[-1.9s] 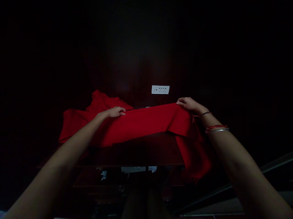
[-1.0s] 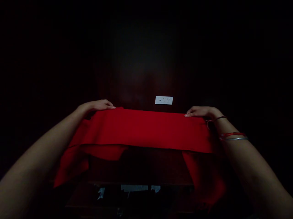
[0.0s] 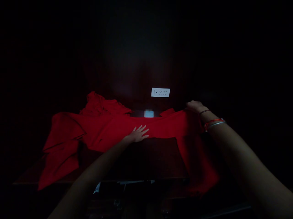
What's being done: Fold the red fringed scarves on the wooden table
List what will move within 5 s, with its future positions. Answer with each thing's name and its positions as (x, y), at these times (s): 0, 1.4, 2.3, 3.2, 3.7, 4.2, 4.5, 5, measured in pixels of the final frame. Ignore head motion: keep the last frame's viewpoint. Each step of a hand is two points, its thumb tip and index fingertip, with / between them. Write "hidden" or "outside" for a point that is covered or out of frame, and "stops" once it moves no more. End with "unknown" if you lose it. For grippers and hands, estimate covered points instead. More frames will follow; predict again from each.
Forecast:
red fringed scarf: (130, 128) (125, 130) (123, 133) (124, 131) (121, 129) (122, 128) (127, 133) (128, 136)
right hand: (185, 110)/(187, 109) (181, 118)/(181, 117) (160, 152)/(156, 140) (162, 135)/(162, 131) (146, 127)/(146, 122) (158, 118)/(158, 118) (175, 122)/(173, 119) (156, 150)/(153, 146)

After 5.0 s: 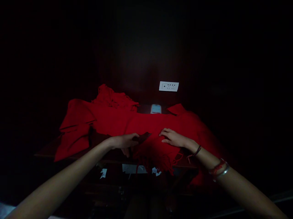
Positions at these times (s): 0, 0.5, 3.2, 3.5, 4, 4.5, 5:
red fringed scarf: (135, 124) (135, 123) (139, 122) (138, 120) (139, 122) (138, 123) (141, 112)
left hand: (139, 141)/(141, 138) (135, 128)/(143, 123) (143, 121)/(146, 123) (143, 119)/(146, 120) (150, 127)/(151, 123) (148, 123)/(147, 124) (139, 95)/(137, 99)
right hand: (162, 140)/(159, 136) (165, 138)/(164, 139) (185, 121)/(183, 117) (165, 130)/(163, 126) (173, 121)/(172, 121) (170, 124)/(169, 124) (185, 111)/(182, 109)

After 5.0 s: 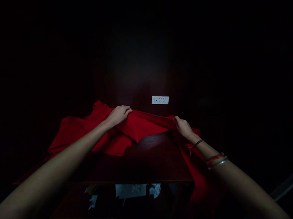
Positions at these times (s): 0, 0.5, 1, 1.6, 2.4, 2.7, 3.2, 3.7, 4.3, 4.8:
red fringed scarf: (135, 126) (133, 131) (122, 122) (134, 114) (135, 115) (128, 121) (130, 139) (126, 138) (128, 142) (127, 143)
left hand: (132, 110)/(130, 113) (122, 116)/(119, 120) (109, 99)/(104, 105) (109, 97)/(107, 103) (109, 100)/(107, 103) (120, 116)/(118, 121) (129, 137)/(126, 142) (127, 136)/(128, 134) (133, 133)/(134, 136) (128, 139)/(129, 137)
right hand: (175, 122)/(173, 121) (174, 118)/(173, 120) (169, 137)/(168, 140) (190, 94)/(188, 97) (186, 108)/(189, 110) (199, 120)/(197, 122) (171, 139)/(168, 137) (149, 130)/(149, 132) (141, 141)/(140, 133) (143, 132)/(143, 135)

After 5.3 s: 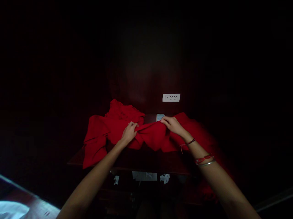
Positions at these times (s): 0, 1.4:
red fringed scarf: (146, 134) (146, 140)
left hand: (135, 130)/(138, 127) (147, 131)/(147, 131)
right hand: (161, 121)/(161, 124) (162, 128)/(162, 128)

